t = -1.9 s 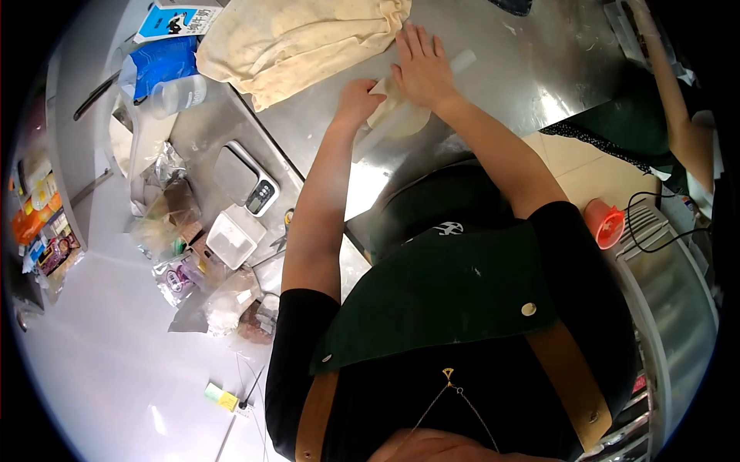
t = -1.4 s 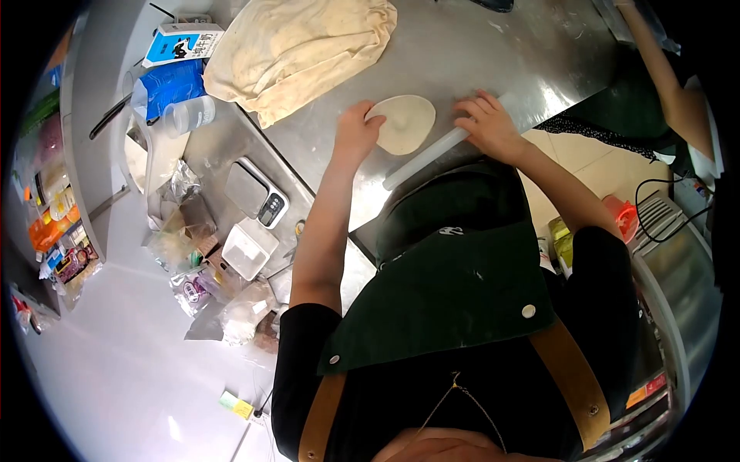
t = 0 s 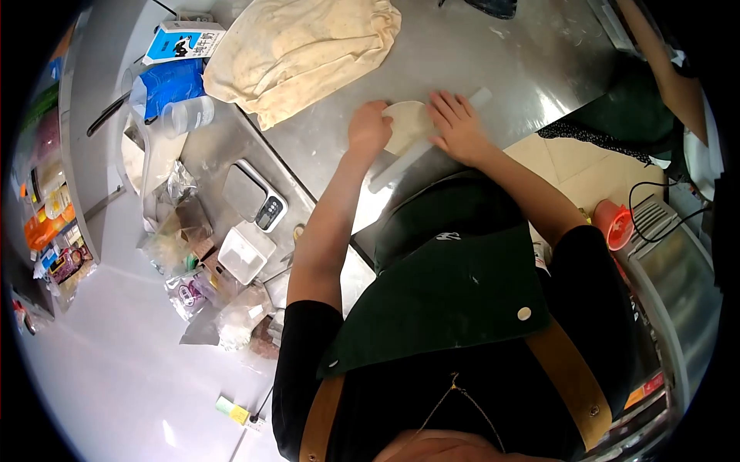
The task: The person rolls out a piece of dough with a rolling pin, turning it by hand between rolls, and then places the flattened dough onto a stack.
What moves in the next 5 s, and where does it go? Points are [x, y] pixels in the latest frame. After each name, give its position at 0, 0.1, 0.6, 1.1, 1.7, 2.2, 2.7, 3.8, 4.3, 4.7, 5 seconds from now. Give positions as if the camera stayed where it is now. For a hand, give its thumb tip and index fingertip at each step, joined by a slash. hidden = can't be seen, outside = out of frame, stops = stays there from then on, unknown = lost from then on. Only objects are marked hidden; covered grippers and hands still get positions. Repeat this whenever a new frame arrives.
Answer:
white rolling pin: [430, 140] [439, 148] [428, 133] [416, 122] [441, 139] [421, 137] [417, 124] [421, 137] [410, 125] [429, 141] [443, 136]
left hand: [387, 116]/[385, 109] [392, 128]/[391, 120] [380, 131]/[379, 121] [386, 115]/[386, 108] [377, 130]/[380, 117] [380, 117]/[382, 108] [385, 117]/[384, 112] [374, 119]/[374, 109] [376, 116]/[376, 111] [382, 123]/[379, 114] [373, 129]/[375, 118]
right hand: [431, 136]/[429, 109] [452, 151]/[445, 130] [433, 126]/[432, 106] [407, 87]/[407, 60] [461, 138]/[456, 123] [430, 107]/[429, 83] [407, 88]/[407, 59] [422, 110]/[422, 88] [405, 95]/[402, 67] [446, 137]/[436, 114] [464, 133]/[459, 117]

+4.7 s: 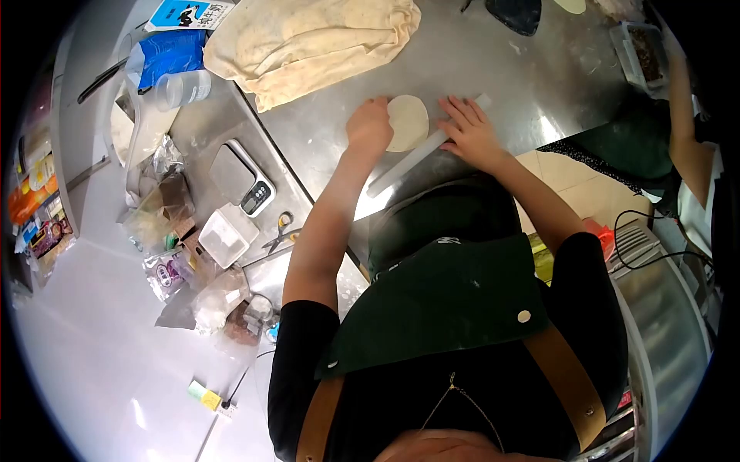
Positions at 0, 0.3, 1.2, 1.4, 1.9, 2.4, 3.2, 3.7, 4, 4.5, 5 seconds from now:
white rolling pin: [430, 144] [445, 142] [415, 125] [414, 126] [454, 144] [434, 140] [434, 143] [435, 132] [427, 134] [424, 132] [443, 147]
right hand: [447, 142]/[441, 119] [467, 141]/[464, 125] [415, 95]/[418, 65] [406, 92]/[408, 60] [469, 145]/[466, 130] [433, 109]/[432, 85] [441, 138]/[437, 115] [447, 134]/[444, 114] [430, 111]/[429, 88] [419, 102]/[418, 74] [456, 148]/[450, 129]

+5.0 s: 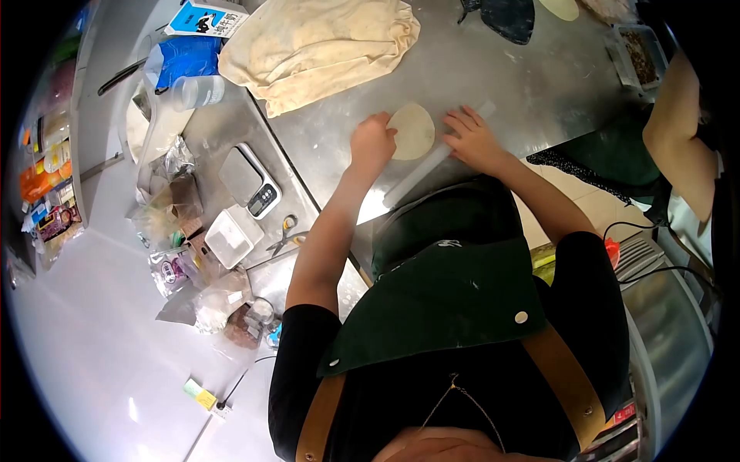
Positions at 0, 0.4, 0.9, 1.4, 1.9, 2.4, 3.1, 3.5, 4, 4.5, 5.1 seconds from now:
white rolling pin: [441, 154] [438, 137] [428, 133] [420, 130] [445, 151] [429, 152] [422, 148] [455, 156] [428, 145] [420, 141] [446, 164]
left hand: [393, 132]/[387, 126] [388, 138]/[380, 132] [384, 122]/[384, 114] [392, 123]/[390, 115] [378, 140]/[378, 130] [376, 131]/[379, 121] [384, 129]/[383, 123] [385, 138]/[381, 131] [380, 133]/[380, 124] [387, 127]/[386, 120] [389, 134]/[389, 128]
right hand: [453, 154]/[447, 136] [447, 141]/[446, 123] [422, 100]/[424, 74] [411, 98]/[413, 69] [463, 149]/[456, 134] [431, 129]/[431, 104] [417, 130]/[419, 102] [467, 159]/[463, 145] [427, 121]/[428, 100] [419, 111]/[421, 84] [459, 168]/[455, 153]

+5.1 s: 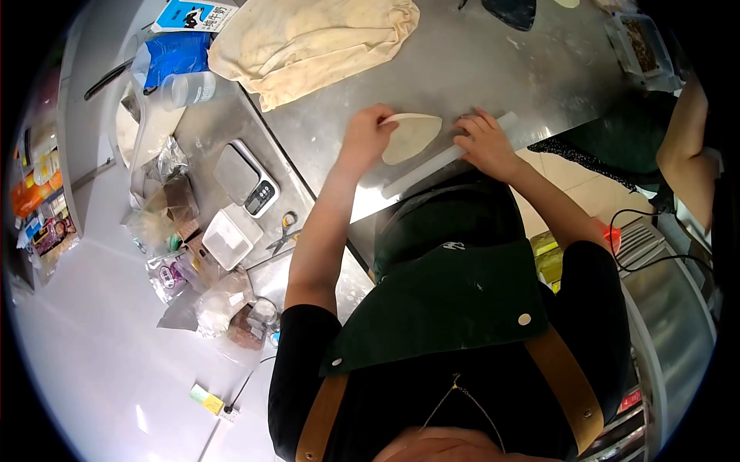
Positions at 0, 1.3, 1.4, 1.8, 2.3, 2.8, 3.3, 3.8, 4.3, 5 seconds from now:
round flat dough wrapper: [408, 135] [399, 125] [403, 126] [401, 122] [400, 123] [400, 124] [407, 129] [401, 123] stops
white rolling pin: [451, 154] [418, 134] [429, 145] [439, 140] [424, 141] [407, 122] [443, 156] [449, 140] [450, 148] [445, 140]
left hand: [392, 123]/[391, 117] [383, 117]/[380, 107] [384, 122]/[381, 111] [377, 133]/[375, 118] [375, 122]/[374, 111] [380, 119]/[377, 114] [395, 127]/[390, 121] [369, 111]/[352, 94] [400, 103]/[381, 83] [419, 79]/[396, 57]
right hand: [464, 157]/[460, 141] [415, 115]/[413, 89] [436, 144]/[432, 121] [453, 141]/[449, 124] [427, 114]/[424, 88] [393, 90]/[392, 59] [460, 154]/[454, 139] [473, 155]/[479, 140] [470, 161]/[478, 146] [474, 168]/[480, 154]

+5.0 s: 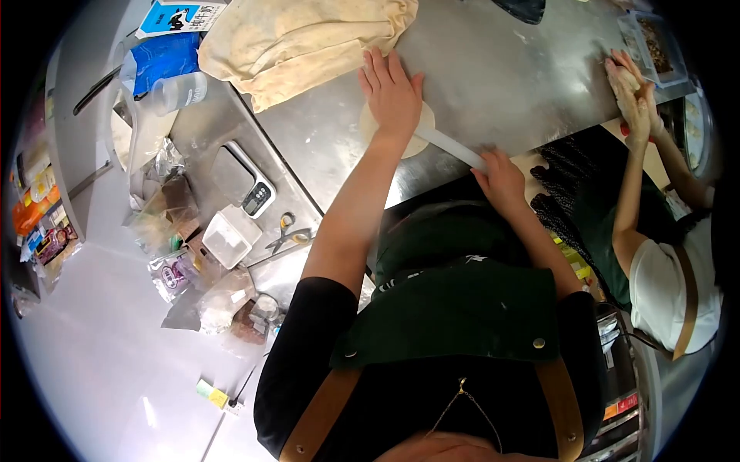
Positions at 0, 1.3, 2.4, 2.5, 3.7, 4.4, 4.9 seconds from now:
round flat dough wrapper: [398, 125] [400, 125] [412, 104] [411, 104] [397, 104] [404, 99] [416, 107]
white rolling pin: [446, 143] [466, 114] [471, 105] [472, 105] [449, 148] [450, 120] [454, 149]
left hand: [418, 77]/[392, 54] [374, 129]/[370, 130] [389, 109]/[383, 104] [392, 112]/[385, 106] [400, 112]/[389, 107] [392, 104]/[385, 96] [415, 124]/[409, 109]
right hand: [476, 172]/[483, 157] [495, 161]/[504, 145] [503, 154]/[512, 138] [505, 154]/[514, 138] [485, 150]/[476, 139] [479, 105]/[464, 100] [490, 131]/[472, 125]

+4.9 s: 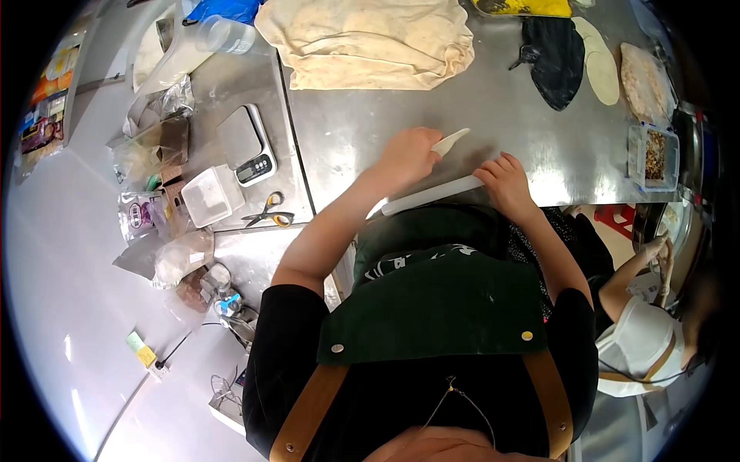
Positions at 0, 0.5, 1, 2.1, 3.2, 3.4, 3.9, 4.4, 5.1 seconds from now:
round flat dough wrapper: [445, 144] [426, 131] [425, 130] [466, 146] [550, 141] [559, 129] [563, 132] [572, 127] [584, 138]
white rolling pin: [452, 187] [444, 149] [441, 148] [450, 171] stops
left hand: [436, 157]/[435, 143] [404, 123]/[404, 115] [404, 119]/[405, 113] [452, 140]/[449, 138] [396, 173]/[395, 164] [396, 173]/[393, 162] [397, 182]/[396, 175] [411, 191]/[405, 179] [404, 194]/[402, 180]
right hand: [490, 183]/[478, 174] [473, 144]/[466, 133] [449, 111]/[460, 86] [494, 132]/[471, 117] [556, 129]/[550, 124] [565, 119]/[559, 115] [561, 147]/[559, 144] [584, 134]/[587, 137] [471, 188]/[466, 178]

